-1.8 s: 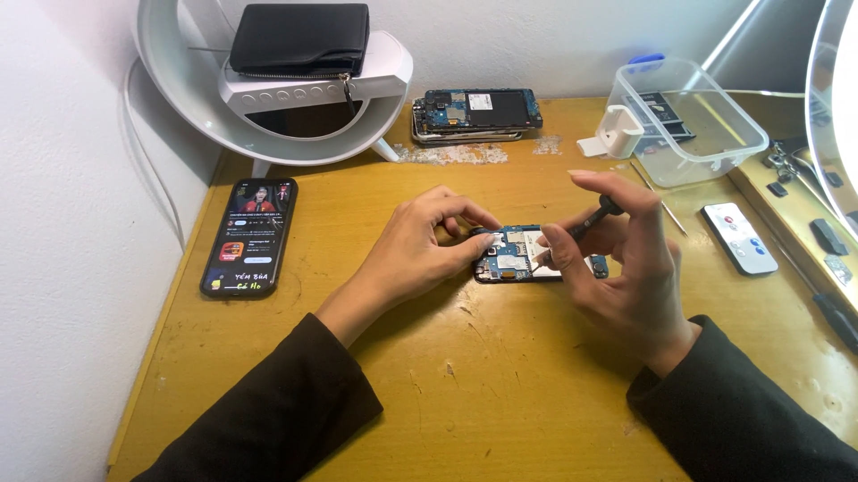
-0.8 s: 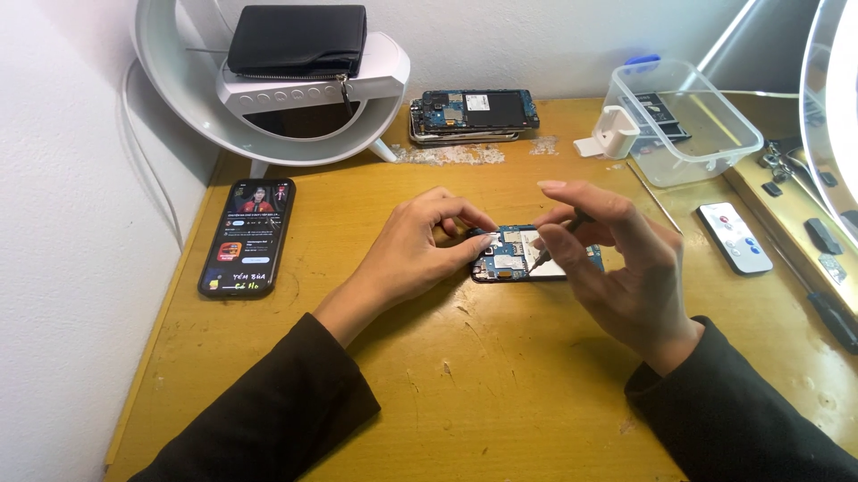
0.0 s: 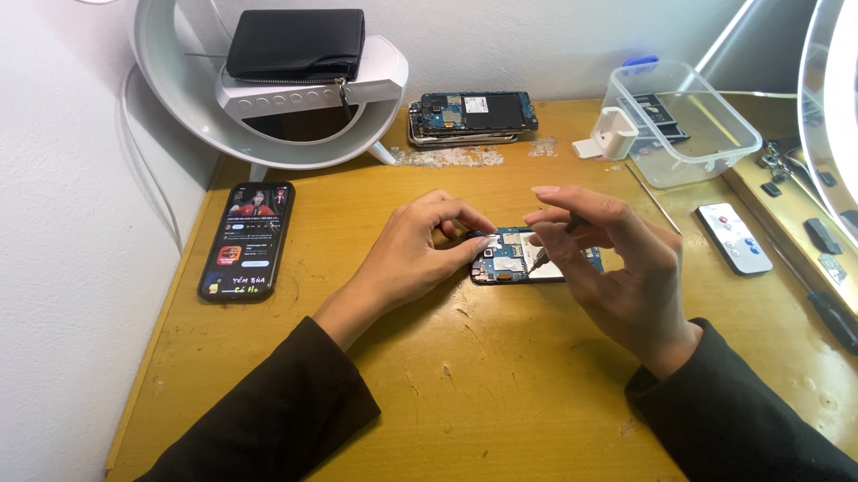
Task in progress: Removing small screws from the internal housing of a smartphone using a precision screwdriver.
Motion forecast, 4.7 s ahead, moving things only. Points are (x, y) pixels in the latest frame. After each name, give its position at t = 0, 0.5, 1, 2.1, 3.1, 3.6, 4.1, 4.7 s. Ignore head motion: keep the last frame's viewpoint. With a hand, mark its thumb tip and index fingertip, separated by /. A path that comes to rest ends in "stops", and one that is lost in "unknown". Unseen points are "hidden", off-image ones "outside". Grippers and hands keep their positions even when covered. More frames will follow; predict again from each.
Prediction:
black precision screwdriver: (558, 238) (556, 239) (554, 242) (559, 235) (556, 236) (586, 190) (592, 174) (592, 174)
left hand: (486, 242)/(492, 235) (484, 244)/(490, 235) (484, 244)/(491, 236) (485, 244)/(491, 236) (485, 243)/(491, 236) (481, 239)/(482, 213) (478, 232)/(484, 216) (480, 233)/(484, 220)
right hand: (545, 229)/(546, 196) (546, 231)/(542, 194) (556, 224)/(547, 189) (549, 224)/(548, 190) (539, 225)/(546, 189) (550, 203)/(595, 132) (565, 177)/(602, 141) (564, 175)/(603, 140)

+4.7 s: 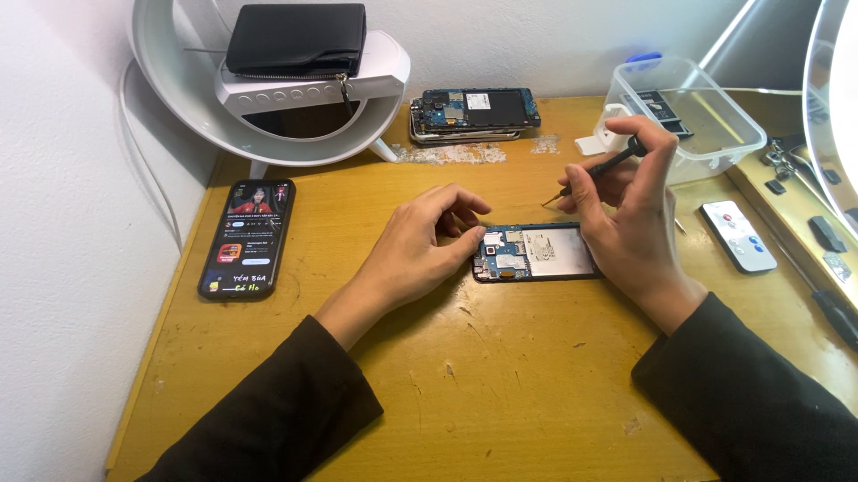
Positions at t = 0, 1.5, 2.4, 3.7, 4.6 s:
black precision screwdriver: (597, 170) (566, 205) (687, 230) (678, 237) (659, 240)
left hand: (482, 231)/(486, 217) (496, 249)/(497, 242) (493, 240)/(492, 225) stops
right hand: (567, 172)/(608, 136) (529, 211)/(575, 176) (646, 223)/(708, 185) (637, 230)/(695, 190) (668, 216)/(671, 185)

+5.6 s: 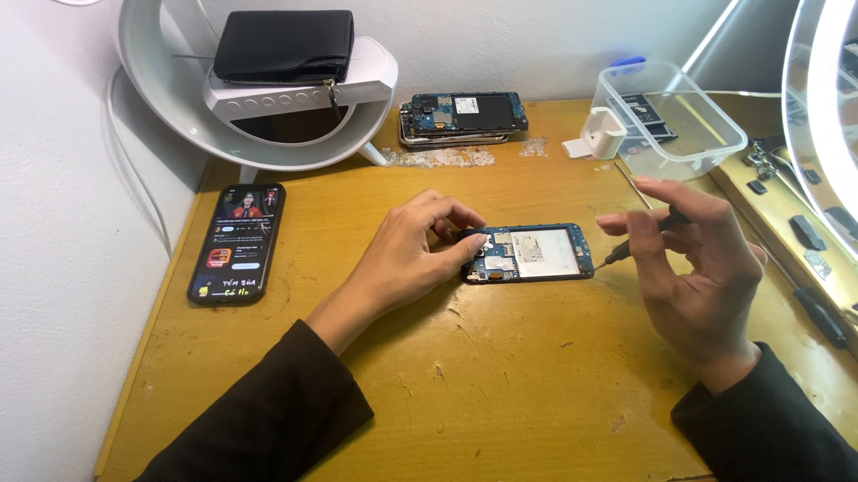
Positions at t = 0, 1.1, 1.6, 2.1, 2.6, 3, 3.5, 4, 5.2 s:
black precision screwdriver: (635, 242) (635, 242) (631, 245) (633, 245) (630, 243) (632, 240) (659, 230) (636, 256) (626, 262)
right hand: (637, 217)/(643, 186) (645, 217)/(636, 192) (628, 216)/(639, 184) (627, 227)/(639, 186) (630, 222)/(642, 181) (639, 207)/(643, 176) (630, 252)/(591, 227) (612, 277)/(577, 252) (604, 278)/(583, 263)

